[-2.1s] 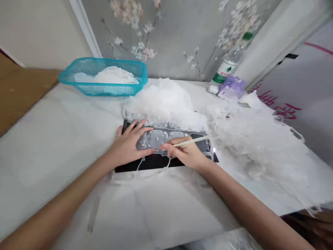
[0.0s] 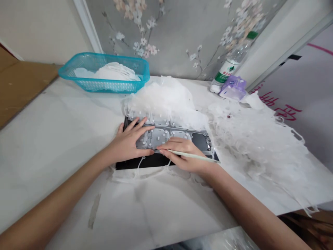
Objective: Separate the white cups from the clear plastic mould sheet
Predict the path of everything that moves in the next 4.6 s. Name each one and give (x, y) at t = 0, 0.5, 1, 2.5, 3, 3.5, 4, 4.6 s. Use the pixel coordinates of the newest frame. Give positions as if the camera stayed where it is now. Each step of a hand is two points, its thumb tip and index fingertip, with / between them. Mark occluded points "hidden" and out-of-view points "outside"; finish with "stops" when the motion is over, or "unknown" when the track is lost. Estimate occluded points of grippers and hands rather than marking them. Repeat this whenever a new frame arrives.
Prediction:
white craft knife: (188, 155) (198, 144) (195, 141) (204, 134) (207, 133) (202, 139) (203, 136) (207, 133)
right hand: (163, 153)/(155, 153) (175, 149)/(168, 152) (172, 147)/(167, 150) (178, 143)/(173, 144) (191, 128)/(183, 145) (180, 139)/(183, 151) (179, 140)/(188, 150) (180, 139)/(178, 139)

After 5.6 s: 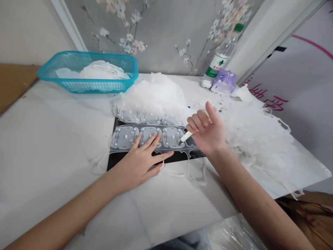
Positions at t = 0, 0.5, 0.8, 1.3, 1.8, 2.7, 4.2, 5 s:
white craft knife: (187, 135) (185, 139) (182, 140) (179, 143) (208, 126) hidden (210, 127) (182, 143)
right hand: (205, 101)/(204, 124) (201, 116)/(209, 135) (195, 121)/(205, 138) (190, 129)/(203, 142) (191, 125)/(209, 134) (193, 113)/(206, 134) (191, 120)/(208, 136) (196, 116)/(202, 139)

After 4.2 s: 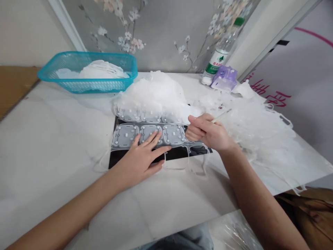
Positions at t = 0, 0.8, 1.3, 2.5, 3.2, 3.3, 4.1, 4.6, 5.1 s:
white craft knife: (209, 123) (181, 140) (209, 124) (198, 129) (205, 130) (207, 128) (179, 140) (174, 143) (173, 144)
left hand: (163, 161)/(169, 148) (162, 161)/(170, 148) (163, 162)/(170, 147) (146, 159)/(156, 136) (146, 159)/(156, 136) (147, 159)/(156, 136) (143, 159)/(152, 137) (144, 160)/(153, 138) unknown
right hand: (190, 117)/(207, 133) (194, 113)/(201, 136) (186, 115)/(204, 132) (194, 111)/(203, 138) (188, 122)/(200, 143) (188, 122)/(202, 141) (159, 144)/(167, 146) (157, 142)/(164, 150) (155, 144)/(163, 151)

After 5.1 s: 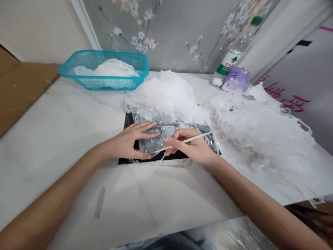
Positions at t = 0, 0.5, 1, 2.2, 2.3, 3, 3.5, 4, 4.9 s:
white craft knife: (183, 142) (189, 144) (187, 137) (188, 142) (192, 138) (190, 137) (188, 142) (191, 140) (188, 139)
right hand: (165, 140)/(172, 148) (171, 145)/(176, 151) (170, 139)/(177, 144) (171, 143)/(175, 149) (174, 140)/(178, 145) (174, 134)/(180, 142) (172, 143)/(178, 148) (175, 141)/(180, 146) (172, 138)/(178, 144)

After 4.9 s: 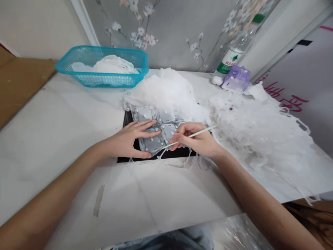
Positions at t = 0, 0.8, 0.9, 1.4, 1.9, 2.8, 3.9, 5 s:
white craft knife: (188, 137) (194, 134) (191, 135) (238, 109) (253, 136) stops
clear plastic mould sheet: (168, 133) (168, 133) (167, 133) (168, 135) (166, 133) (162, 138) (164, 140) (162, 141)
translucent white cup: hidden hidden hidden (142, 114) (142, 114) (136, 115) (135, 112) (137, 112)
left hand: (152, 157)/(161, 134) (152, 156)/(161, 133) (152, 156)/(161, 133) (145, 151)/(158, 136) (142, 126)/(126, 129) (133, 127)/(127, 117) (135, 119)/(133, 123) (137, 122)/(135, 126)
right hand: (171, 137)/(178, 143) (174, 136)/(181, 142) (174, 135)/(181, 141) (217, 98)/(216, 102) (231, 119)/(216, 115) (139, 125)/(140, 126) (137, 119)/(134, 121) (140, 119)/(140, 120)

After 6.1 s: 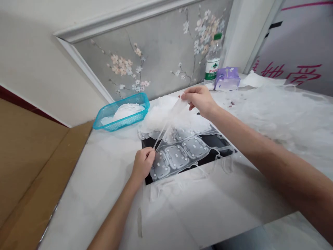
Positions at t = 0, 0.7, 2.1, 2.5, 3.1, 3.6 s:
translucent white cup: (176, 115) (163, 129) hidden hidden hidden hidden
translucent white cup: hidden (168, 142) (166, 141) (156, 138) (154, 139) (188, 89)
left hand: (154, 152)/(151, 161) (150, 146)/(153, 150) (165, 156)/(160, 158) (155, 146)/(158, 143) (158, 151)/(153, 143) (156, 153)/(154, 155)
right hand: (183, 98)/(182, 99) (162, 123)/(164, 126) (169, 122)/(169, 119) (165, 145)/(165, 143) (160, 147)/(160, 148) (202, 85)/(200, 85)

